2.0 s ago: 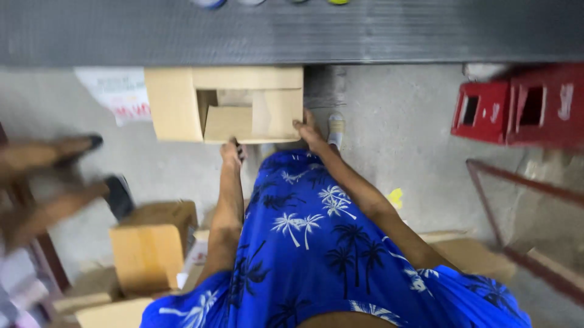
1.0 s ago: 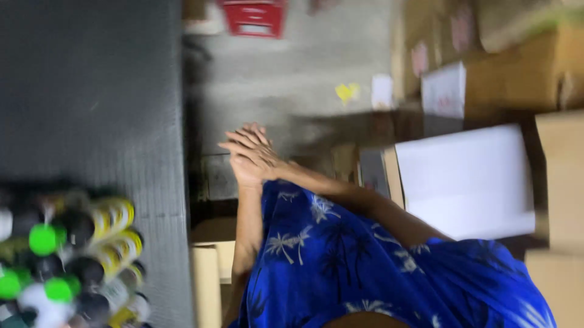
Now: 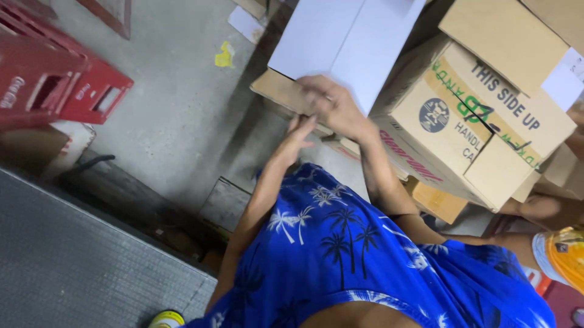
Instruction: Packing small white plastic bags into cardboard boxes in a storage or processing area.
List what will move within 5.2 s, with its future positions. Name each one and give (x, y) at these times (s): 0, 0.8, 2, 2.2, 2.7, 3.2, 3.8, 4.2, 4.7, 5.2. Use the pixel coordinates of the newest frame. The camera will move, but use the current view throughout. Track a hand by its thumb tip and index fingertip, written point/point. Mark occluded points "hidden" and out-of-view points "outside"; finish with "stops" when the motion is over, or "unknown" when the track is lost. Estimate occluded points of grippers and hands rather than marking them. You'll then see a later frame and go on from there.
white cardboard box with brown interior: (339, 50) (322, 61) (289, 55) (286, 55) (282, 51) (301, 37) (292, 36) (286, 64) (281, 56) (287, 58)
left hand: (307, 117)/(305, 109) (291, 126)/(284, 123) (232, 106)/(231, 103) (227, 105)/(229, 102) (221, 97)/(226, 95) (232, 92)/(236, 85) (216, 83)/(213, 73) (198, 93)/(193, 87) (197, 104)/(161, 94) (242, 74)/(239, 31)
right hand: (308, 102)/(299, 88) (327, 102)/(322, 86) (281, 80)/(280, 63) (276, 82)/(273, 64) (268, 83)/(256, 71) (268, 62)/(260, 46) (305, 62)/(302, 49) (298, 131)/(288, 95) (284, 129)/(279, 110) (293, 127)/(291, 112)

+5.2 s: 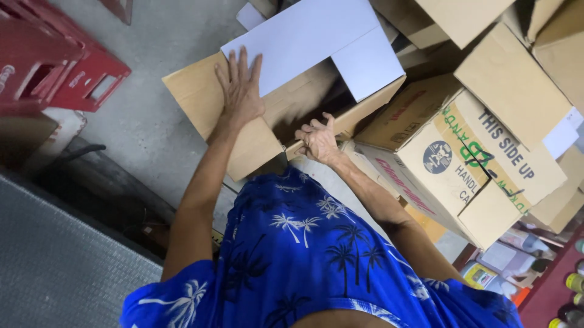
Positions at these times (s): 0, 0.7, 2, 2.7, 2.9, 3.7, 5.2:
white cardboard box with brown interior: (301, 87) (293, 86) (286, 99) (273, 96) (272, 101) (203, 50) outside
left hand: (254, 100)/(256, 58) (206, 32)/(171, 12) (207, 126)/(208, 123) (205, 132)/(199, 128) (203, 132)/(198, 132) (113, 99)/(102, 87) outside
right hand: (299, 155)/(299, 140) (312, 161)/(311, 150) (309, 67)/(307, 29) (318, 40)/(312, 23) (322, 88)/(351, 65) (263, 74)/(289, 35) outside

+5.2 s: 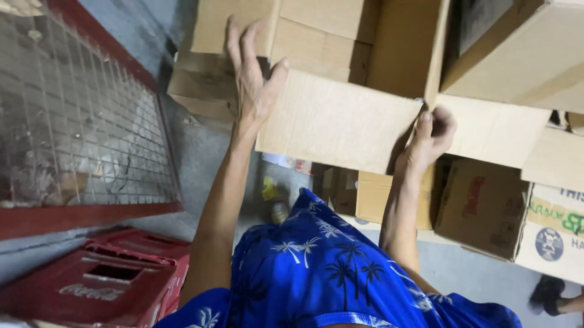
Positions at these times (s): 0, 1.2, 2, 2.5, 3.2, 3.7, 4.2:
white cardboard box with brown interior: (342, 59) (370, 29) (388, 12) outside outside outside (333, 124)
left hand: (283, 63)/(257, 22) (234, 46)/(227, 29) (290, 77)/(303, 67) (272, 22)/(264, 0) (344, 56)/(362, 12) (329, 101)/(337, 71) (188, 208)/(189, 192)
right hand: (426, 112)/(434, 107) (465, 47)/(499, 29) (476, 34)/(496, 20) (471, 43)/(522, 10) (371, 60)/(403, 25) (387, 55)/(403, 31) (232, 173)/(209, 143)

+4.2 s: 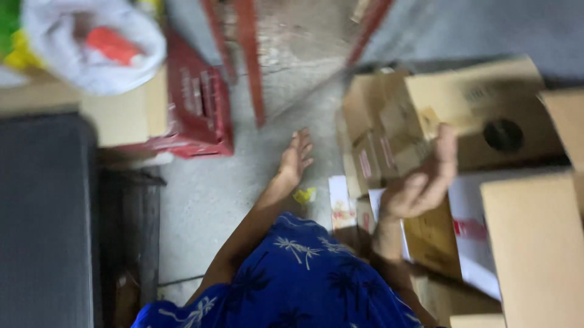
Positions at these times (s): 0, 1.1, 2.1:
left hand: (301, 136)/(309, 130) (199, 227)/(191, 230) outside
right hand: (414, 167)/(428, 137) (164, 215)/(158, 221) outside

